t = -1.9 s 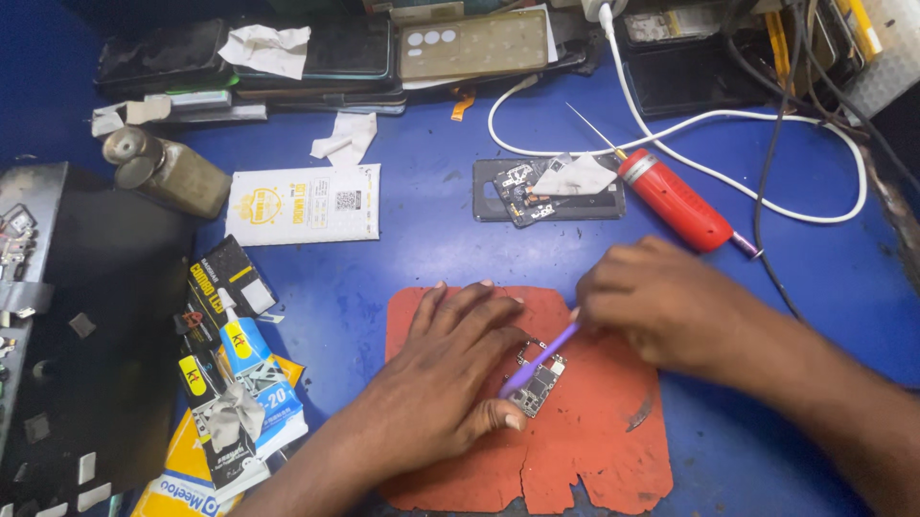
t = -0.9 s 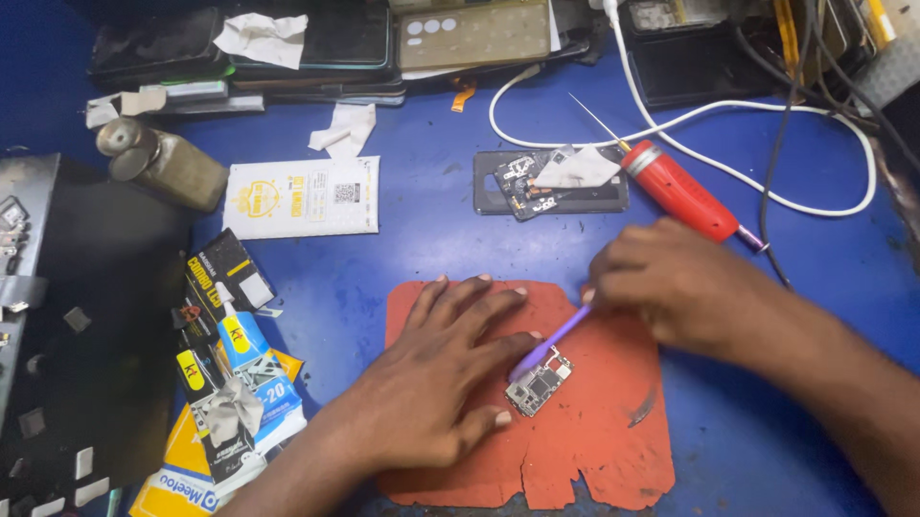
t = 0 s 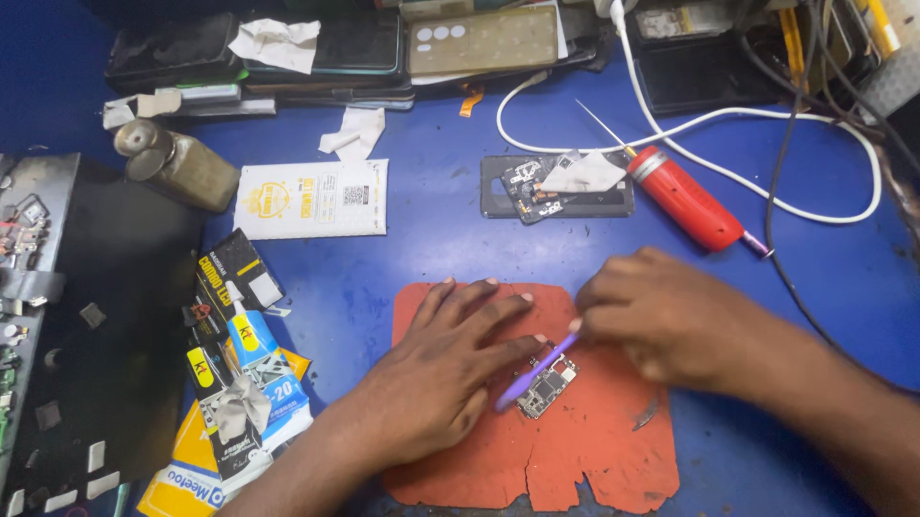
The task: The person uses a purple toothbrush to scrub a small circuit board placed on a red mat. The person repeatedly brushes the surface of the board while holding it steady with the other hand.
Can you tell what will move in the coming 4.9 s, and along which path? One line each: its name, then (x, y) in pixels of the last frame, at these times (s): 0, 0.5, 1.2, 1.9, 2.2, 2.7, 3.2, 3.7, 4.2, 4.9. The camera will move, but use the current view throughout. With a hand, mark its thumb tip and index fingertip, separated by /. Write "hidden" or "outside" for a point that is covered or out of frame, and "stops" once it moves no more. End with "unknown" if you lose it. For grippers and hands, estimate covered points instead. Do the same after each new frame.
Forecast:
purple toothbrush: (539, 369) (558, 348) (543, 366) (538, 373) (538, 375) (566, 342) (543, 381) (557, 348) (559, 372) (561, 345)
right hand: (639, 342)/(596, 329) (638, 322)/(597, 314) (641, 331)/(597, 325) (636, 327)/(600, 328) (629, 334)/(596, 333) (633, 314)/(594, 311) (640, 344)/(608, 339) (644, 330)/(597, 317) (648, 350)/(598, 339) (637, 319)/(597, 313)

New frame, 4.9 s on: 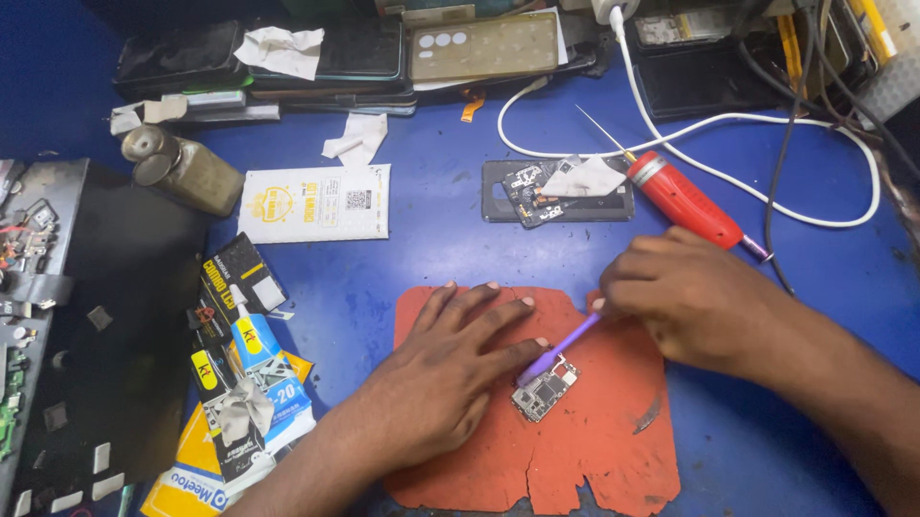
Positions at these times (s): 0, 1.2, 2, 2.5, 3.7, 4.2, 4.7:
purple toothbrush: (561, 348) (570, 338) (542, 378) (570, 353) (564, 350) (550, 383) (561, 359)
left hand: (480, 387)/(540, 343) (480, 383)/(540, 342) (481, 386)/(542, 342) (481, 385)/(539, 346) (471, 334)/(461, 317) (482, 351)/(475, 338) (482, 351)/(475, 338)
right hand: (637, 322)/(596, 316) (617, 313)/(596, 305) (628, 336)/(596, 332) (618, 333)/(600, 322) (609, 327)/(598, 323) (615, 343)/(606, 347) (623, 332)/(605, 330)

